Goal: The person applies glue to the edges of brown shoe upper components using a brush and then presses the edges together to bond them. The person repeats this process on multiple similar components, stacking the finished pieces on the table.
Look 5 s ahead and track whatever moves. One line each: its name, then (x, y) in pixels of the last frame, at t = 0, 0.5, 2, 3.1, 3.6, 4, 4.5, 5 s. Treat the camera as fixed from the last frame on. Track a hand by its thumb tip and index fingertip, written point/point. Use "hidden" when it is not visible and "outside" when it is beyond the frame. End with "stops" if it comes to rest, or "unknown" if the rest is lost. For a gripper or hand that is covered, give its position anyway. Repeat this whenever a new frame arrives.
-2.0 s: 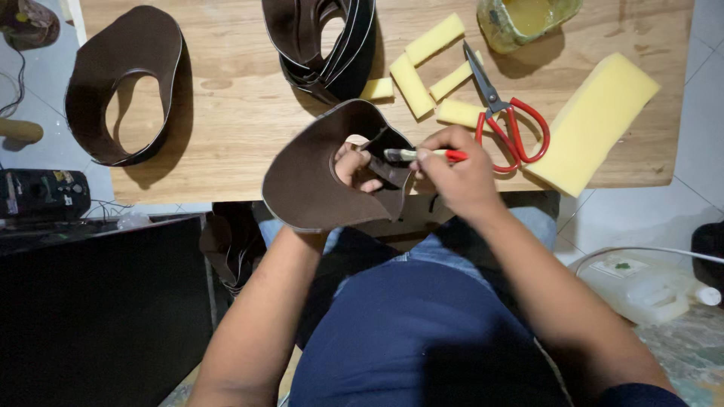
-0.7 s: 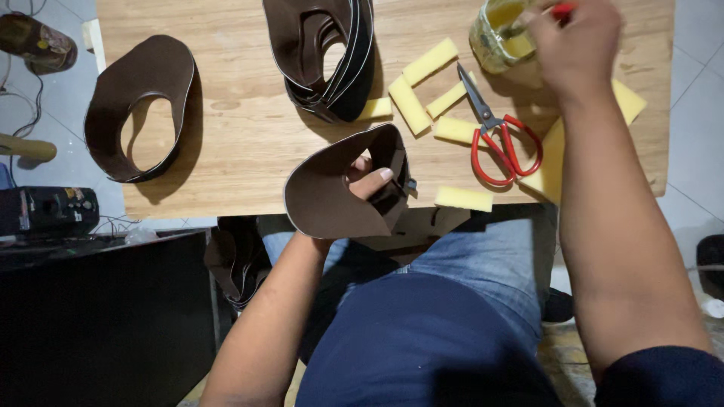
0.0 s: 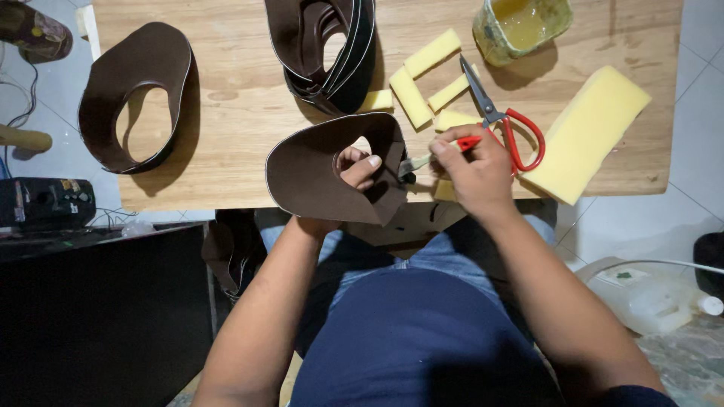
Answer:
red-tipped glue brush: (439, 155) (424, 149) (538, 76) (400, 182) (397, 180) (402, 188) (415, 182) (412, 198)
brown shoe upper: (334, 170) (326, 176) (322, 172) (319, 159) (327, 149) (330, 159) (337, 154) (339, 167)
left hand: (377, 162)/(365, 164) (376, 176)/(374, 155) (370, 178)/(380, 166) (365, 180)/(382, 165) (367, 176)/(380, 158) (368, 179)/(375, 156) stops
right hand: (439, 143)/(444, 139) (429, 140)/(429, 140) (514, 84)/(526, 79) (395, 193)/(393, 179) (403, 197)/(396, 181) (398, 195)/(399, 184) (409, 197)/(409, 182) (411, 205)/(408, 195)

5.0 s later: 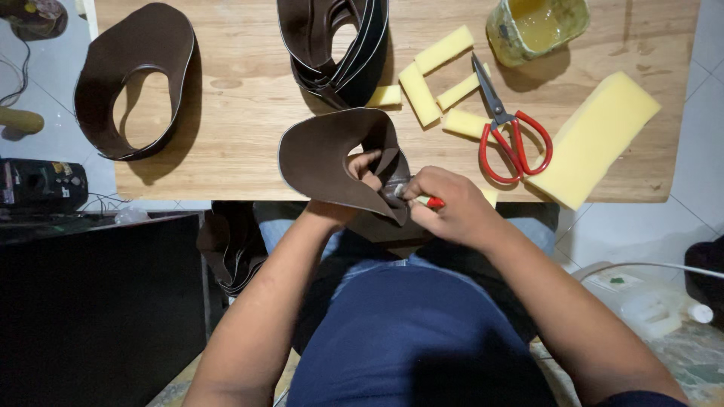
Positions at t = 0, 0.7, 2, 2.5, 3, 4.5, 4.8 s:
red-tipped glue brush: (416, 197) (433, 174) (455, 173) (412, 171) (428, 181) (465, 167) (471, 137)
brown shoe upper: (342, 162) (350, 185) (347, 189) (333, 160) (342, 157) (350, 199) (355, 153)
left hand: (375, 178)/(379, 151) (385, 174)/(391, 136) (387, 180)/(387, 160) (376, 173)/(389, 150) (379, 173)/(394, 151) (385, 198)/(399, 173) (356, 162)/(365, 149)
right hand: (415, 204)/(413, 194) (429, 188)/(426, 176) (445, 175)/(449, 169) (401, 177)/(407, 167) (426, 194)/(426, 182) (453, 176)/(444, 143) (435, 139)/(438, 126)

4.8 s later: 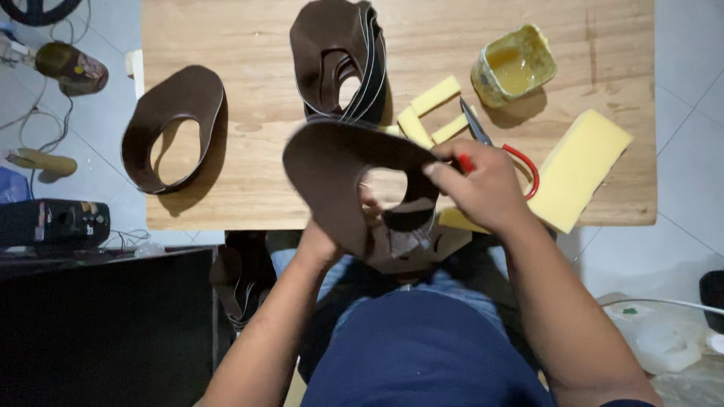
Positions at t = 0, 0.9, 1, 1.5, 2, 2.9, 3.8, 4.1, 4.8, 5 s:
red-tipped glue brush: (462, 167) outside outside outside (358, 190) (430, 230) (423, 311) (422, 299) (421, 263) (429, 255)
brown shoe upper: (360, 184) outside outside outside hidden hidden hidden hidden hidden hidden
brown shoe upper: (173, 129) (173, 129) (173, 129) (173, 129) (173, 129) (208, 128) (237, 135) stops
left hand: (361, 193)/(369, 181) (328, 155)/(317, 158) (328, 158)/(318, 161) (329, 161)/(319, 162) (321, 150)/(311, 143) (174, 175)/(196, 175) (474, 398)/(494, 376) (432, 325)/(439, 290) (258, 168)/(212, 139) (221, 147)/(177, 152)
right hand: (430, 170)/(432, 159) outside outside outside (349, 202)/(338, 188) (406, 239)/(399, 230) (428, 323)/(429, 299) (421, 312)/(413, 285) (411, 272)/(407, 248) (412, 262)/(411, 241)

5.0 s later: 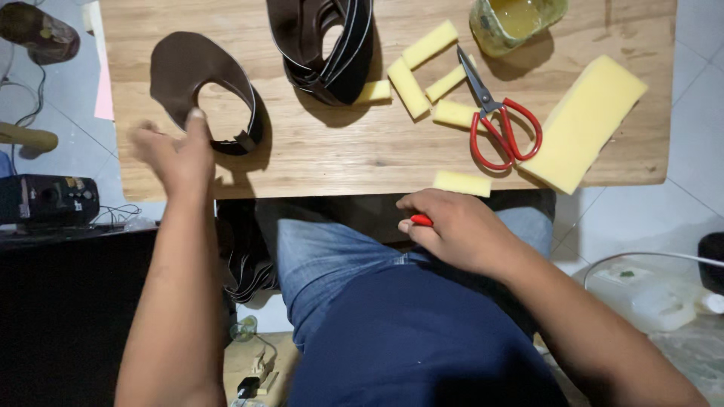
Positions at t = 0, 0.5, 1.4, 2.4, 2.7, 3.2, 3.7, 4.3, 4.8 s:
red-tipped glue brush: (423, 220) (401, 204) (447, 190) (462, 177) (459, 183) (447, 164) (487, 120) (538, 0) (456, 128)
brown shoe upper: (206, 90) (283, 131) (377, 140) (346, 170) (328, 180) (336, 175) (328, 168) (334, 172) (329, 175)
left hand: (196, 110)/(149, 117) (304, 194)/(265, 164) unknown
right hand: (405, 229)/(403, 207) (367, 230)/(375, 159) (416, 196)/(416, 167) (426, 178)/(433, 157) (429, 165)/(424, 167) (415, 163)/(405, 170) (464, 108)/(469, 113) outside (465, 124)/(463, 114)

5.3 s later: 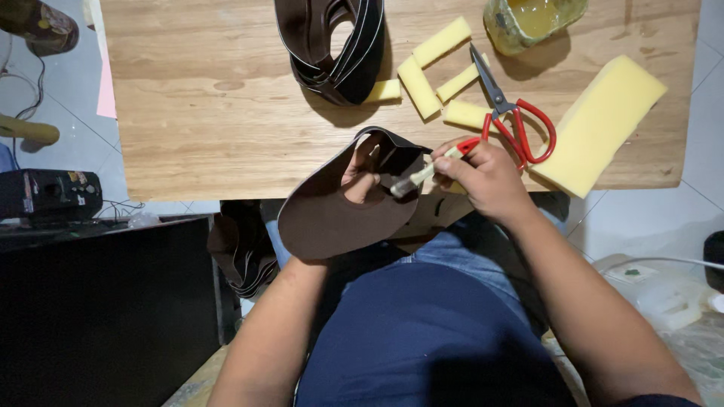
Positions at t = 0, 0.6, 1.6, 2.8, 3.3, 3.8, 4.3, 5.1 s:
red-tipped glue brush: (436, 166) (484, 118) (412, 148) (432, 141) (412, 150) (408, 164) (412, 183) (424, 182)
brown shoe upper: (348, 198) (342, 166) (329, 156) (358, 185) (340, 171) (328, 169) (325, 169) (330, 188)
left hand: (376, 180)/(379, 136) (371, 167)/(381, 133) (370, 168)/(382, 135) (389, 172)/(385, 138) (379, 169)/(393, 148) (362, 161)/(367, 157) (361, 164)/(364, 168) (357, 166)/(368, 165)
right hand: (441, 163)/(436, 160) (487, 109)/(484, 113) (420, 148)/(419, 137) (446, 131)/(441, 138) (421, 156)/(420, 143) (415, 178)/(411, 161) (420, 194)/(413, 180) (427, 187)/(425, 175)

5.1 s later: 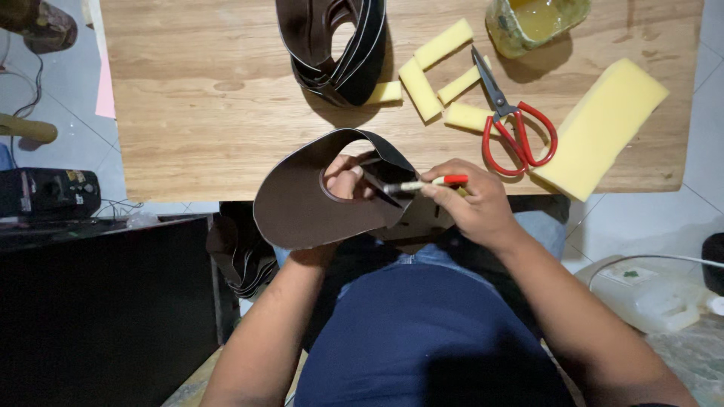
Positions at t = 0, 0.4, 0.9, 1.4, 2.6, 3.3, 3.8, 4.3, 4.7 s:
red-tipped glue brush: (425, 184) (426, 171) (429, 192) (414, 175) (420, 167) outside (500, 106) (406, 181) (413, 179)
brown shoe upper: (330, 190) (345, 203) (340, 188) (322, 153) (335, 152) (334, 184) (319, 166) (336, 184) (337, 181)
left hand: (357, 168)/(369, 167) (382, 181)/(375, 160) (366, 173)/(377, 161) (360, 159)/(359, 164) (370, 162)/(378, 170) (364, 167)/(362, 150) (357, 161)/(356, 166) (369, 168)/(372, 164) (372, 169)/(377, 158)
right hand: (428, 189)/(426, 178) (420, 181)/(420, 170) (441, 191)/(439, 183) (413, 189)/(412, 173) (416, 167)/(422, 161) outside (505, 99)/(503, 97) (399, 192)/(401, 180) (413, 192)/(415, 182)

